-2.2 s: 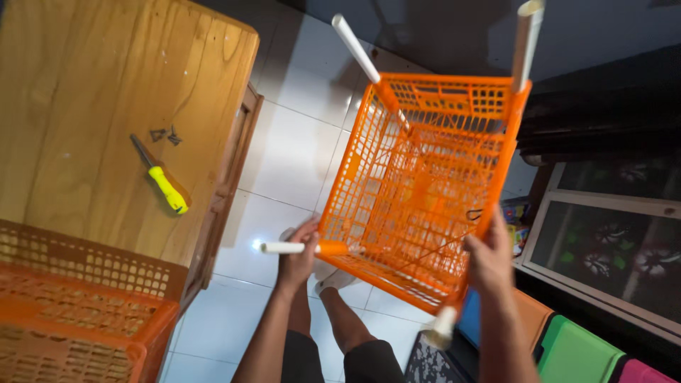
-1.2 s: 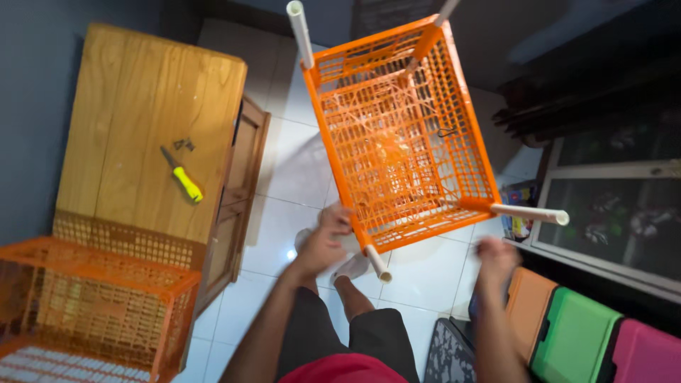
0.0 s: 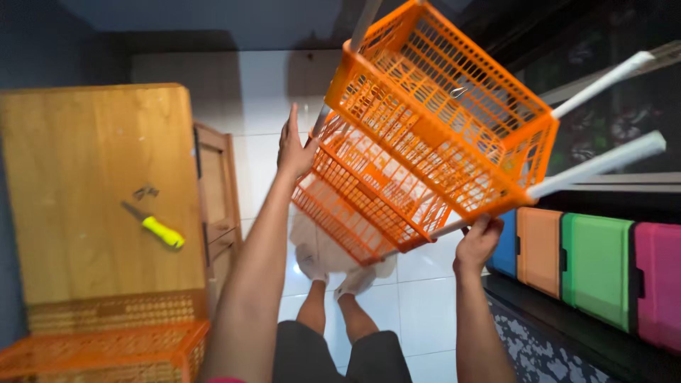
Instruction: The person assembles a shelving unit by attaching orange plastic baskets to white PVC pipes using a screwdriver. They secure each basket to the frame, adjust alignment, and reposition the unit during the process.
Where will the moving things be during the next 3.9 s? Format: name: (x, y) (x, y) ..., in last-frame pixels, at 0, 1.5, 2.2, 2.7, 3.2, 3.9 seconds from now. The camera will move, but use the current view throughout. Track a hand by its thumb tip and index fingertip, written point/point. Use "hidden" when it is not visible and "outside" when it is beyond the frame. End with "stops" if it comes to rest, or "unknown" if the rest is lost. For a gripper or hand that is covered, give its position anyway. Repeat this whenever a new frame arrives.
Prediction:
orange basket rack with white pipes: (415, 154) (328, 205) (313, 228) (309, 241) stops
left hand: (317, 140)/(291, 106) (334, 235)/(331, 221) (319, 227)/(318, 210) (371, 290)/(370, 276) (370, 291)/(368, 282) (370, 295)/(365, 287)
right hand: (485, 215)/(485, 211) (419, 279)/(417, 275) (378, 291)/(377, 283) (408, 293)/(408, 288) (405, 305)/(404, 300) (397, 307)/(400, 308)

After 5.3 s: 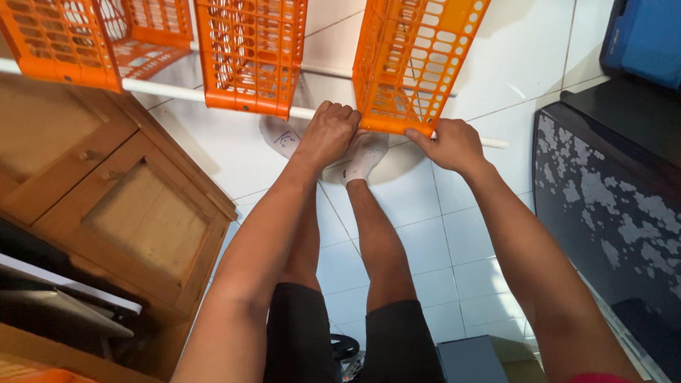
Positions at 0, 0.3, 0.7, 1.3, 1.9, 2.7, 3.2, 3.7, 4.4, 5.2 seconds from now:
orange basket rack with white pipes: (250, 59) (251, 61) (252, 53) outside stops
yellow-handled screwdriver: outside outside outside outside outside outside outside (199, 305) (368, 269) (328, 274)
small dark screw: hidden hidden hidden hidden hidden hidden hidden (238, 92) (333, 164) (326, 185)
left hand: (362, 129)/(352, 125) (366, 131)/(354, 126) (360, 134)/(352, 118) (5, 259)/outside outside outside outside (223, 80)/(236, 76) (319, 161)/(330, 145) (322, 186)/(322, 183)
right hand: (408, 135)/(423, 134) (408, 134)/(426, 134) (404, 136)/(424, 125) (348, 168)/(357, 151) outside outside outside (234, 262)/(187, 165) (355, 254)/(354, 190) (327, 245)/(316, 199)

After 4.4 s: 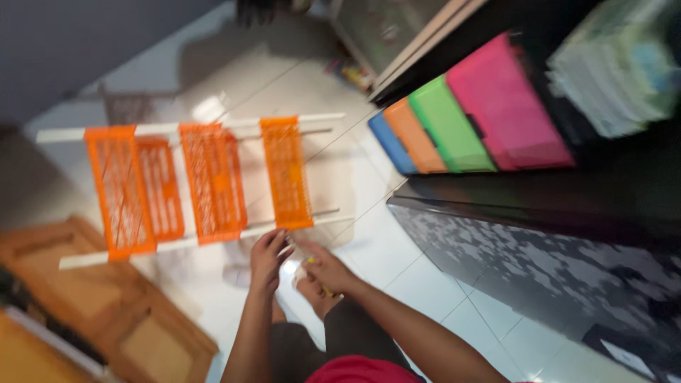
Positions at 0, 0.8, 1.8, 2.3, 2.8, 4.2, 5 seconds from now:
orange basket rack with white pipes: (213, 183) (213, 183) (225, 258) (228, 254) (229, 253) (233, 249) (235, 248)
yellow-handled screwdriver: (309, 259) (299, 301) (292, 285) (293, 279) (292, 277) (283, 267) (280, 264)
small dark screw: (287, 238) (290, 277) (288, 262) (287, 260) (287, 261) hidden hidden
left hand: (281, 236)/(285, 232) (288, 278)/(288, 278) (282, 263)/(277, 260) (281, 262)/(277, 260) stops
right hand: (305, 266)/(298, 242) (297, 296)/(285, 275) (294, 282)/(289, 264) (291, 275)/(286, 262) (290, 274)/(285, 263) (294, 272)/(297, 265) (297, 263)/(297, 262)

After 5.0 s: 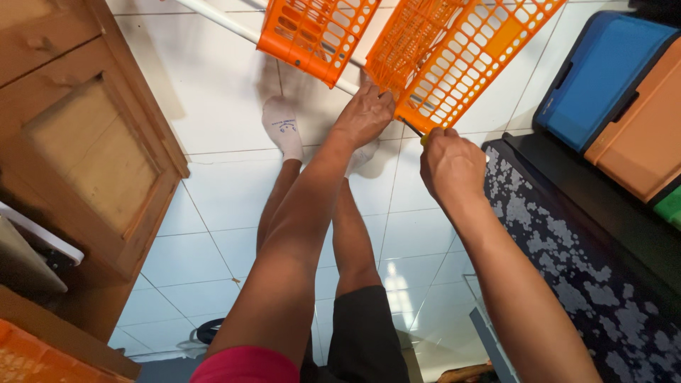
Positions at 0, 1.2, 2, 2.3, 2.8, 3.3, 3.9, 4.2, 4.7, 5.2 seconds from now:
orange basket rack with white pipes: (325, 40) (331, 34) (334, 23) stops
yellow-handled screwdriver: (424, 138) (420, 131) (412, 142) (418, 135) (424, 140) (421, 136) (413, 130) stops
right hand: (432, 146)/(435, 146) (432, 153)/(434, 143) (405, 160)/(424, 135) (416, 141)/(419, 141) (421, 146)/(432, 138) (427, 149)/(432, 133) (419, 143)/(425, 136) (424, 140)/(424, 133) (416, 146)/(412, 140) (424, 144)/(426, 138)

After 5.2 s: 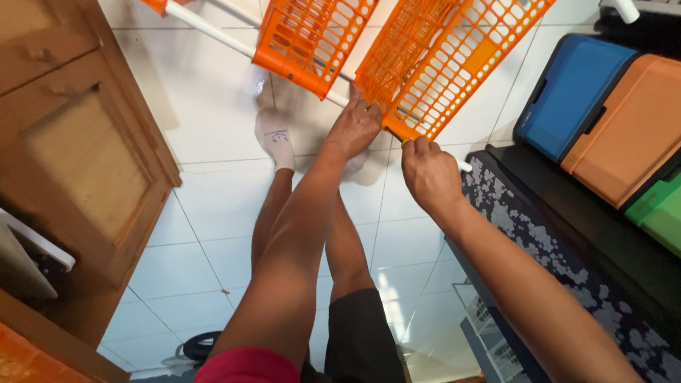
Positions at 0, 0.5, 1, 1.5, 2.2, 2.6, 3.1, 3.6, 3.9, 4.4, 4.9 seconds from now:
orange basket rack with white pipes: (319, 45) (313, 40) (312, 31) (313, 17) outside outside stops
yellow-handled screwdriver: (405, 144) (404, 144) (399, 147) (397, 145) (388, 139) (370, 144) outside outside outside outside (578, 15)
left hand: (369, 119)/(369, 113) (367, 121)/(368, 116) (366, 119)/(367, 116) (368, 121)/(367, 114) (364, 113)/(364, 101) (334, 130)/(328, 116) outside outside outside outside outside
right hand: (412, 158)/(413, 153) (411, 149)/(414, 158) (397, 154)/(398, 161) (400, 146)/(401, 148) (388, 142)/(389, 148) (368, 156)/(367, 142) outside outside outside outside outside

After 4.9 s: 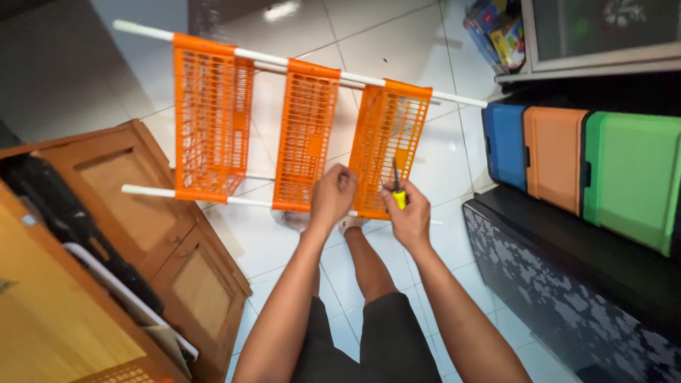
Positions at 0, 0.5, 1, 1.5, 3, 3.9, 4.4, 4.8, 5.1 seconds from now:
orange basket rack with white pipes: (305, 136) (292, 136) (288, 132) (291, 136) (300, 143) (300, 141) (302, 143) (306, 148) (305, 151)
yellow-handled screwdriver: (399, 194) (423, 134) (424, 107) (421, 102) (412, 98) (417, 102) (413, 98) (414, 103) (409, 103)
left hand: (353, 177)/(350, 177) (381, 94)/(382, 77) (386, 90)/(380, 82) (388, 94)/(381, 85) (392, 99)/(394, 80) (396, 95)/(397, 93) (396, 96)/(397, 94) (410, 104)/(420, 111) (411, 106)/(420, 107)
right hand: (384, 192)/(387, 188) (411, 133)/(415, 132) (411, 106)/(414, 105) (408, 102)/(411, 100) (399, 98)/(409, 97) (420, 109)/(415, 99) (422, 98)/(419, 98) (414, 113)/(422, 98) (418, 108)/(420, 104)

